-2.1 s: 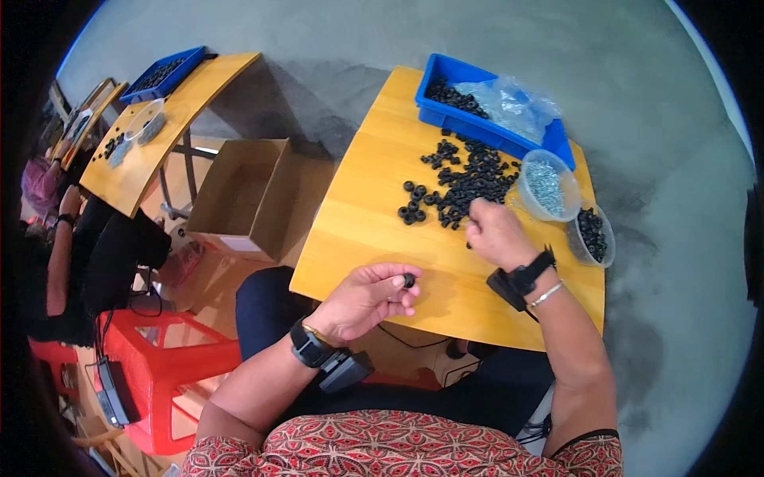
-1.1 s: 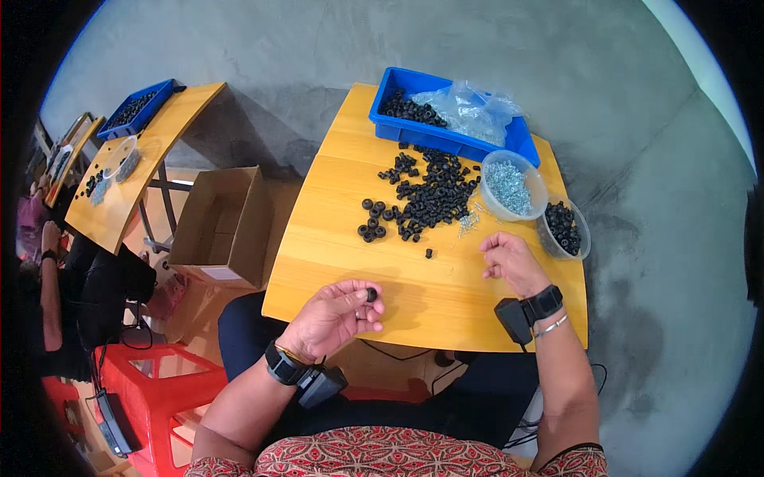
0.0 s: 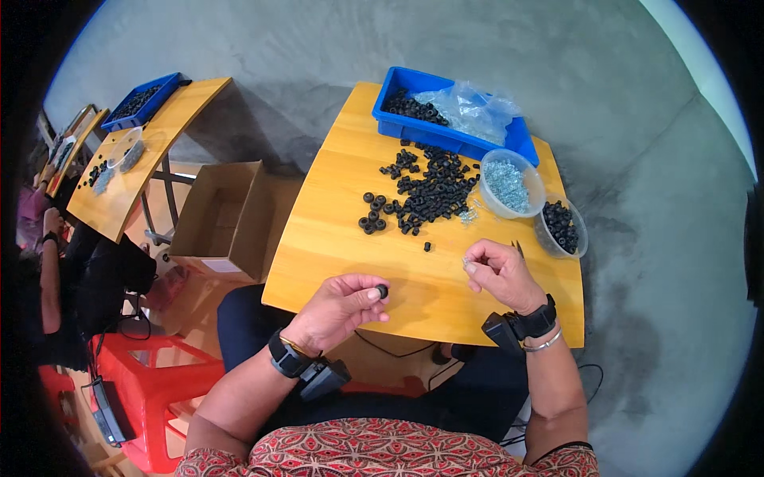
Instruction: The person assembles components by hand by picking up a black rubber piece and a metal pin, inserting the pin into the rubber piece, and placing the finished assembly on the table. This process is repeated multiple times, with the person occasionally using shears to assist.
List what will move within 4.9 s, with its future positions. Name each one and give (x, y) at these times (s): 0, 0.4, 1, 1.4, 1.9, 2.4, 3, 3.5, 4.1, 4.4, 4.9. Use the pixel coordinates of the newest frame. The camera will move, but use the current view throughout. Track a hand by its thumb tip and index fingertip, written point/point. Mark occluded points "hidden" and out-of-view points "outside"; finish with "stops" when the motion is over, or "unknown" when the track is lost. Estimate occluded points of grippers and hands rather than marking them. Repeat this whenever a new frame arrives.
round black rubber piece: (382, 291) (423, 303) (420, 303) (373, 244) (392, 286) (397, 298) (404, 315) (417, 324) (405, 317) (406, 308) (414, 293)
small metal pin: (466, 264) (445, 293) (449, 315) (452, 329) (452, 329) (452, 329) (452, 317) (421, 324) (404, 316) (408, 308) hidden
left hand: (376, 291)/(387, 285) (418, 305)/(429, 286) (413, 298)/(432, 290) (369, 242)/(381, 239) (383, 282)/(398, 278) unknown
right hand: (468, 268)/(469, 270) (457, 298)/(462, 293) (441, 302)/(438, 293) (483, 264)/(485, 257) (459, 315)/(468, 311) (479, 292)/(480, 289) (456, 319)/(464, 314) (431, 335)/(438, 329) (471, 293)/(461, 287) (464, 286)/(451, 295) (448, 302)/(431, 278)

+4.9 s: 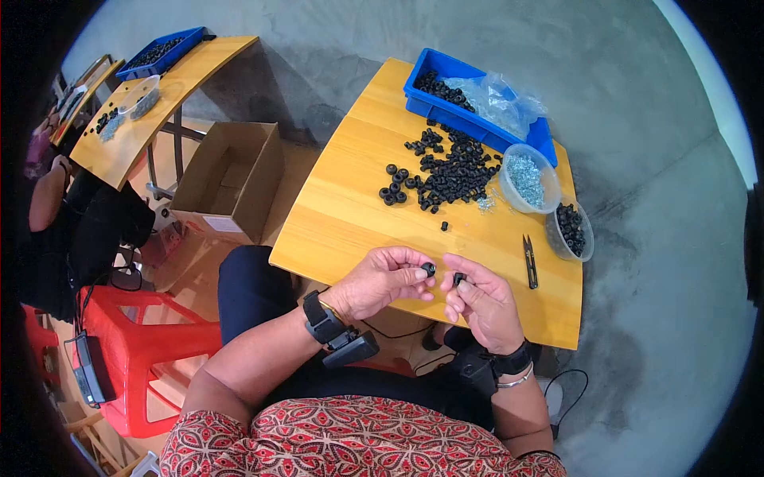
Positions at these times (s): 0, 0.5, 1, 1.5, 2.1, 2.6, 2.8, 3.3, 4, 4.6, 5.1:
small black cylindrical insert: (460, 279) (451, 277) (459, 273) (453, 269) (442, 270) (441, 274) (440, 275) (439, 279) (437, 274) (436, 277) hidden
right hand: (463, 283)/(448, 257) (454, 282)/(451, 267) (460, 275)/(456, 264) (459, 272)/(457, 263) (447, 275)/(447, 269) (441, 276)/(440, 271) (439, 277)/(438, 274) (438, 285)/(446, 278) (439, 280)/(443, 275) (438, 283)/(443, 281) (442, 290)/(444, 288)

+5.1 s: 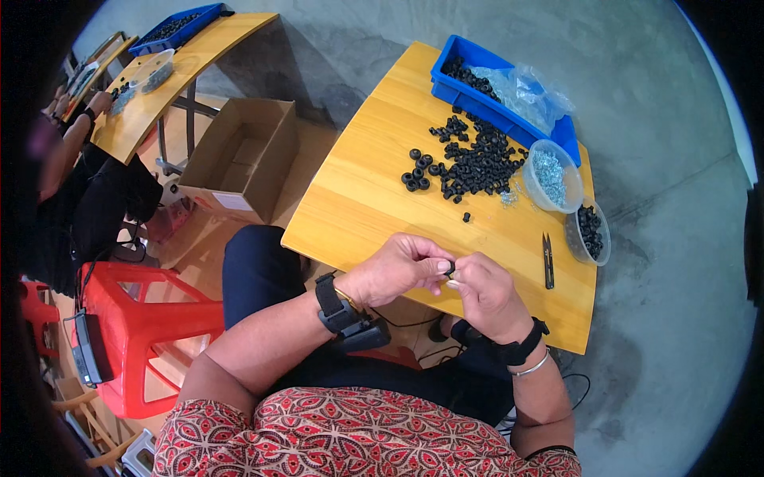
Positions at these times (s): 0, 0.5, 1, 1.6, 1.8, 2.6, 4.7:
round black rubber piece: (450, 267) (452, 271) (453, 272) hidden hidden (461, 290) (443, 267)
left hand: (447, 264)/(457, 264) (449, 264)/(449, 259) (450, 271)/(456, 258) (452, 272)/(461, 256) (453, 270)/(463, 256) (471, 339)/(488, 263) (437, 268)/(439, 264)
right hand: (461, 285)/(464, 282) (459, 286)/(460, 270) (452, 286)/(450, 260) (442, 285)/(443, 263) (444, 282)/(443, 263) (445, 301)/(458, 271) (437, 273)/(452, 275)

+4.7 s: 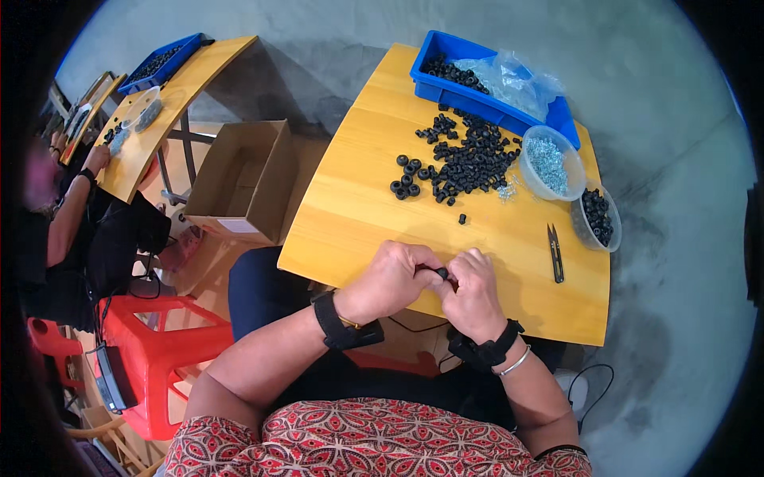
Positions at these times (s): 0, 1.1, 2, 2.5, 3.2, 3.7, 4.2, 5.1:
round black rubber piece: (442, 273) hidden hidden (439, 266) (465, 308) (466, 305) (468, 317) (448, 305)
left hand: (436, 275)/(438, 271) (427, 280)/(431, 273) (430, 269)/(428, 261) (435, 262)/(437, 268) (450, 302)/(462, 309) (455, 308)/(468, 301) (455, 314)/(466, 316) (445, 312)/(450, 300)
right hand: (437, 280)/(452, 281) (447, 275)/(447, 277) (449, 275)/(444, 269) (460, 281)/(467, 273) (475, 313)/(482, 308) (478, 309)/(479, 304) (477, 311)/(481, 313) (464, 319)/(461, 302)

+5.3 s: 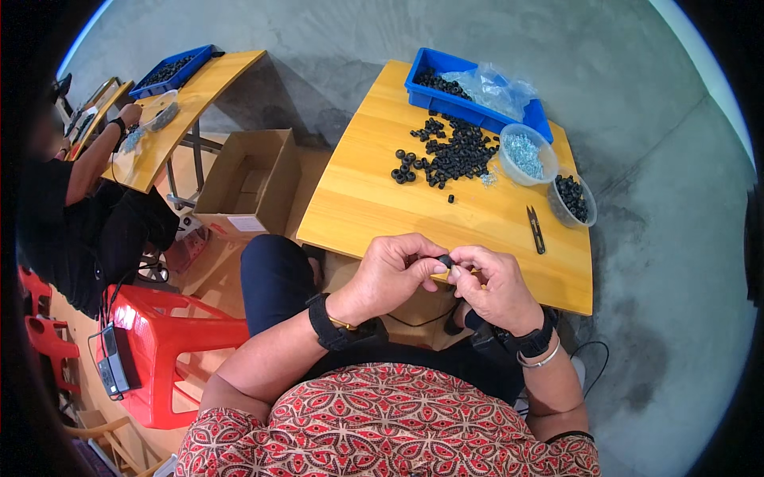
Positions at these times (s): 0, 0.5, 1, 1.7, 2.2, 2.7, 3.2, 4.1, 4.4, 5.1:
round black rubber piece: (445, 261) (450, 266) (451, 274) (449, 263) (447, 260) (451, 268) (441, 243) (418, 239) stops
black thread shears: (536, 229) (536, 229) (536, 229) (536, 229) (536, 229) (536, 229) (536, 227) (537, 242) (487, 259) (463, 273)
left hand: (442, 265)/(447, 258) (447, 270)/(452, 265) (448, 276)/(452, 274) (444, 265)/(449, 262) (440, 258)/(445, 257) (440, 262)/(445, 265) (431, 239)/(444, 236) (416, 240)/(429, 227) (420, 247)/(435, 238) (418, 241)/(433, 232)
right hand: (456, 274)/(453, 260) (460, 285)/(455, 272) (460, 286)/(456, 277) (457, 274)/(456, 264) (463, 252)/(459, 274) (452, 270)/(461, 273) (536, 231)/(541, 230) (535, 244)/(527, 247) (499, 255)/(472, 254) (467, 263)/(451, 282)

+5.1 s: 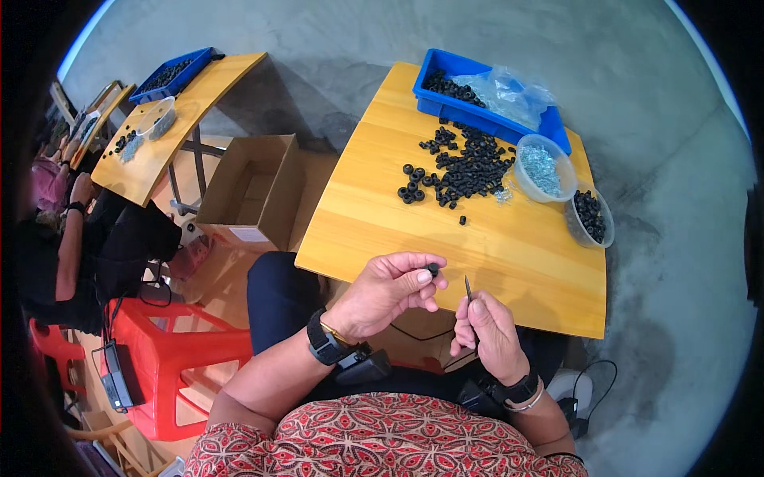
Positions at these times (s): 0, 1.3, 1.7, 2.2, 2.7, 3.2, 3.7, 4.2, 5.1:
black thread shears: (473, 310) (446, 291) (446, 291) (450, 290) stops
left hand: (425, 273)/(442, 261) (426, 280)/(436, 265) (431, 282)/(437, 266) (436, 285)/(439, 262) (432, 285)/(437, 272) (436, 286)/(441, 267) (433, 279)/(437, 265) (431, 279)/(438, 267) (426, 267)/(439, 274)
right hand: (478, 299)/(460, 317) (445, 298)/(434, 299) (447, 297)/(447, 274) (453, 299)/(450, 269) (456, 300)/(450, 270) (460, 301)/(447, 275) (453, 301)/(448, 273) (453, 297)/(449, 265) (458, 293)/(449, 269)

